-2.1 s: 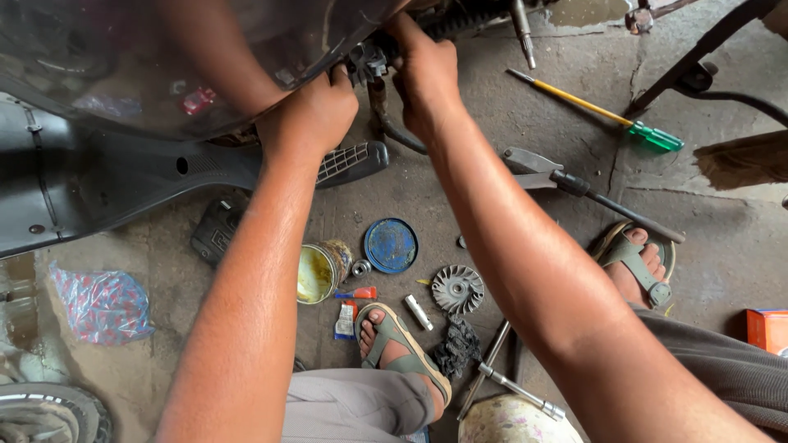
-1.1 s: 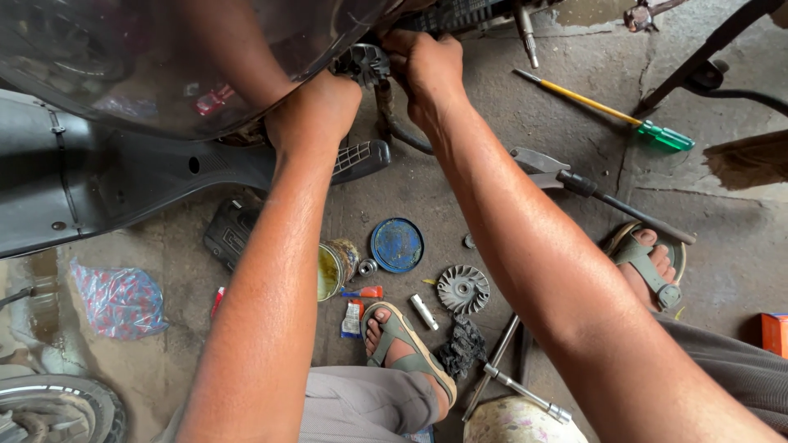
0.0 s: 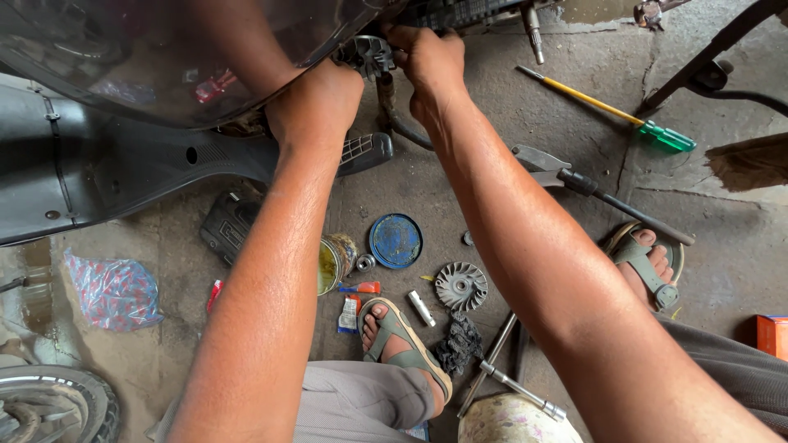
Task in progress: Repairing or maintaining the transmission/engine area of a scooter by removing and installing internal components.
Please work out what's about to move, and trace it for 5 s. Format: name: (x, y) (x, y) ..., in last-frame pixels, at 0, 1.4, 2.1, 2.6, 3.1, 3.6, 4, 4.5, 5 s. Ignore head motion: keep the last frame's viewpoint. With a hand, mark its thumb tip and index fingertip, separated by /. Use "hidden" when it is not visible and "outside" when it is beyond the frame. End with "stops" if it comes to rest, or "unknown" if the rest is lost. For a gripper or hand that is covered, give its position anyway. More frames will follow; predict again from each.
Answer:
finned variator pulley plate: (367, 54) (332, 53) (325, 58) (335, 54) (340, 43) (339, 51) (340, 48) (336, 50) (298, 71)
left hand: (333, 75)/(331, 89) (330, 63)/(324, 78) (325, 69)/(320, 82) (333, 48)/(302, 39) (332, 59)/(326, 67) (330, 64)/(322, 71) (327, 64)/(320, 63) (332, 63)/(328, 70) (321, 38)/(318, 59)
right hand: (394, 31)/(393, 26) (384, 3)/(399, 13) (382, 14)/(390, 40) (391, 28)/(382, 42) (374, 53)/(382, 25) (373, 55)/(383, 30) (371, 57)/(383, 32) (384, 52)/(399, 36) (554, 193)/(586, 172)

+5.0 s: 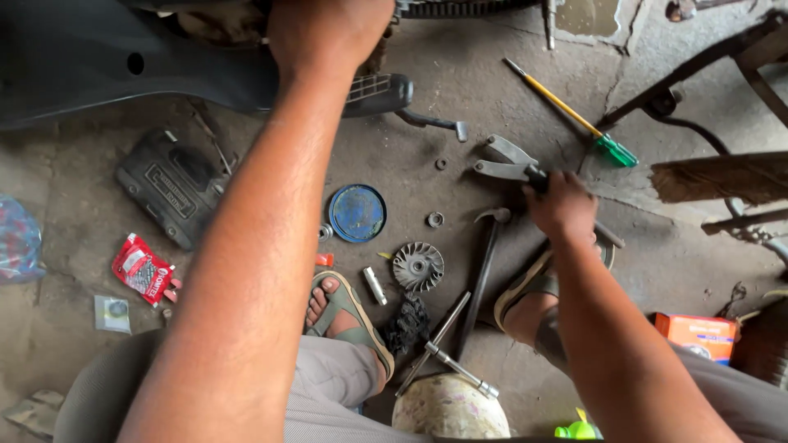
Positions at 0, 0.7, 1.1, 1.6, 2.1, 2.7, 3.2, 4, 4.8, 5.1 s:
Y-shaped pulley holder tool: (539, 180) (532, 159) (423, 101) (393, 28) (381, 34) (379, 31) (381, 36) hidden hidden hidden
left hand: outside (441, 159)/(437, 178) (384, 64)/(384, 59) (338, 52)/(352, 52) (329, 57)/(337, 57) (328, 55)/(330, 50) (337, 57)/(341, 45) (336, 52)/(355, 42) (378, 44)/(373, 52) (422, 37)/(346, 28)
right hand: (523, 185)/(551, 170) (511, 155)/(546, 147) (409, 111)/(427, 78) (399, 47)/(405, 47) (390, 61)/(399, 58) (388, 59)/(396, 49) (401, 39)/(401, 37) (407, 36)/(406, 30) (409, 24)/(412, 21) (418, 35)/(422, 37)

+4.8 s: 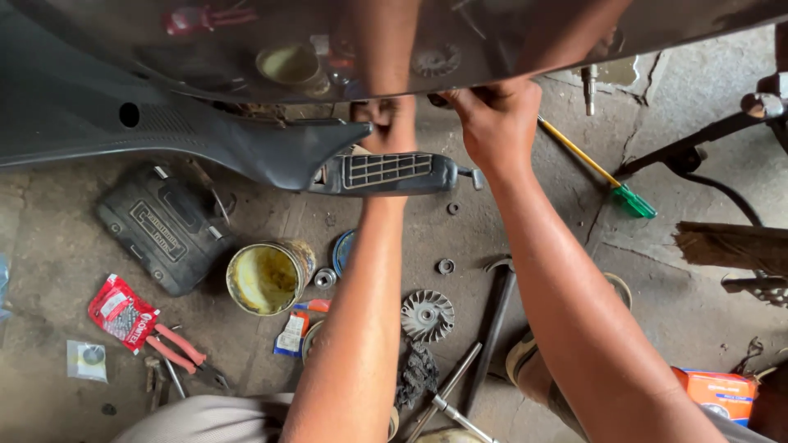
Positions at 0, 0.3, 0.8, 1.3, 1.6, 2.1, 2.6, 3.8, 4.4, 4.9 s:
T-handle socket wrench: (443, 405) (443, 405) (443, 405) (441, 396) (428, 413) (481, 414) (459, 399) (426, 193) (408, 207) (407, 218)
left hand: (400, 89)/(389, 90) (454, 90)/(367, 68) (459, 72)/(420, 107) unknown
right hand: (442, 77)/(446, 73) (447, 84)/(449, 85) (463, 192)/(468, 191) (451, 391)/(450, 376) (442, 391)/(445, 382) (455, 397)/(460, 383) (474, 335)/(469, 322) (406, 160)/(412, 146) (411, 158)/(414, 158) (474, 206)/(491, 192)

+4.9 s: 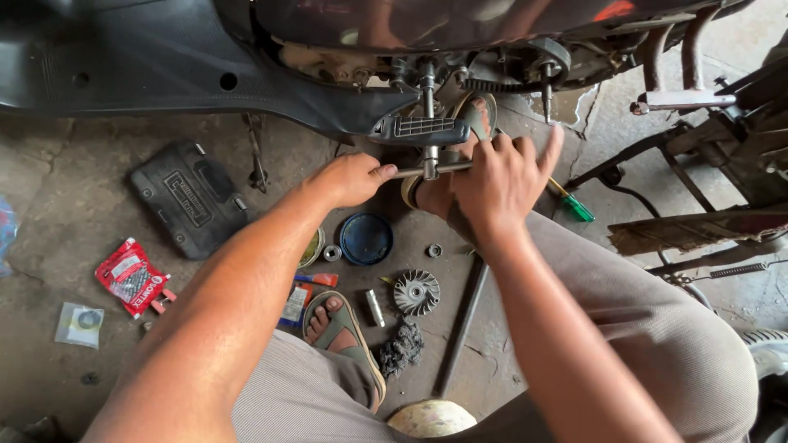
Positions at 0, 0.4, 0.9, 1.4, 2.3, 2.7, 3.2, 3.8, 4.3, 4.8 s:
T-handle socket wrench: (431, 165) (425, 160) (426, 162) (432, 166) (429, 162) (417, 152) (429, 177) (431, 170) (423, 172) (436, 183)
left hand: (396, 169)/(375, 182) (399, 165)/(379, 182) (403, 165)/(383, 181) (410, 167)/(389, 188) (407, 166)/(379, 181) (431, 149)/(411, 156) (434, 154)/(428, 167) (438, 147)/(444, 153) (413, 172)/(401, 158) (428, 185)/(408, 211)
right hand: (468, 168)/(480, 154) (467, 157)/(474, 158) (463, 160)/(475, 155) (464, 168)/(474, 158) (444, 172)/(460, 170) (451, 172)/(457, 169) (460, 187)/(470, 194) (456, 192)/(465, 194) (473, 170)/(473, 163) (503, 170)/(513, 181)

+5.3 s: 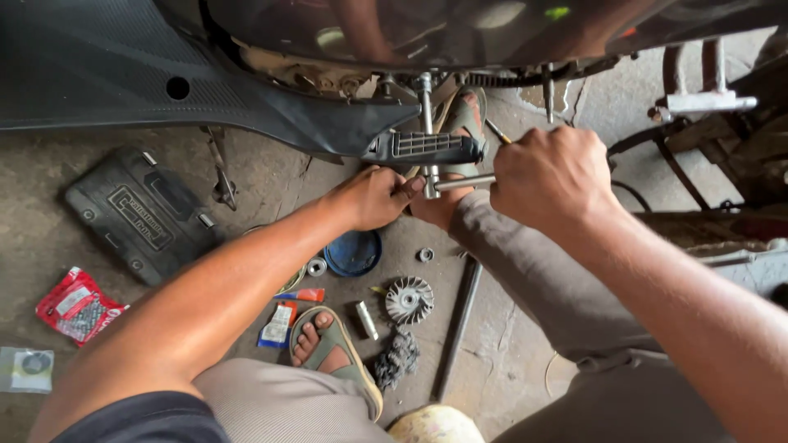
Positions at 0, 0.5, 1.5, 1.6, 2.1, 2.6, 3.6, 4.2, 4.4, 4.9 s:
Y-shaped pulley holder tool: (459, 78) (459, 78) (459, 78) (459, 78) (459, 78) (459, 78) hidden (477, 89) (458, 83) (455, 89)
T-handle socket wrench: (432, 181) (429, 184) (431, 183) (430, 182) (432, 182) (433, 187) hidden (424, 240) (371, 376) (358, 391)
left hand: (426, 183)/(400, 205) (421, 184)/(395, 195) (426, 180)/(394, 195) (425, 179)/(392, 195) (426, 181)/(392, 190) (430, 182)/(392, 182) (425, 183)/(385, 199) (425, 267)/(404, 281) (374, 379)/(357, 374) (372, 387)/(347, 388)
right hand: (514, 180)/(528, 186) (508, 187)/(516, 188) (484, 180)/(503, 196) (482, 180)/(502, 195) (475, 187)/(497, 190) (472, 189)/(490, 186) (466, 174)/(474, 142) (452, 81)/(468, 56) (444, 66)/(454, 54) (449, 60)/(451, 47)

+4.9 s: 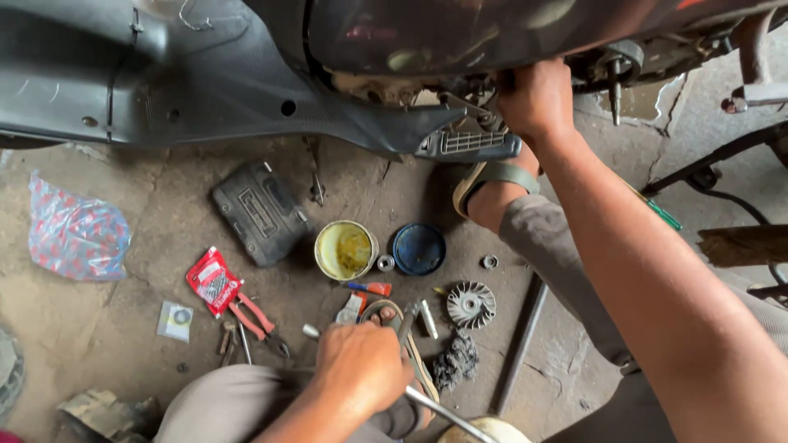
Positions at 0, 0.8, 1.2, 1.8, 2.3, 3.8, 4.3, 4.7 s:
Y-shaped pulley holder tool: (495, 101) (503, 93) (506, 90) (505, 195) (573, 298) (560, 300) stops
T-handle socket wrench: (394, 369) (389, 380) (392, 390) outside outside (490, 418) stops
left hand: (403, 364)/(382, 363) (406, 372)/(388, 366) (406, 374)/(389, 364) (406, 386)/(400, 375) (451, 426)/(441, 407) (445, 146)/(345, 108) stops
right hand: (499, 75)/(501, 63) (489, 102)/(512, 97) (488, 95)/(507, 90) (495, 187)/(503, 177) (554, 325)/(536, 308) (499, 81)/(500, 66) (482, 84)/(485, 71) (489, 82)/(486, 68)

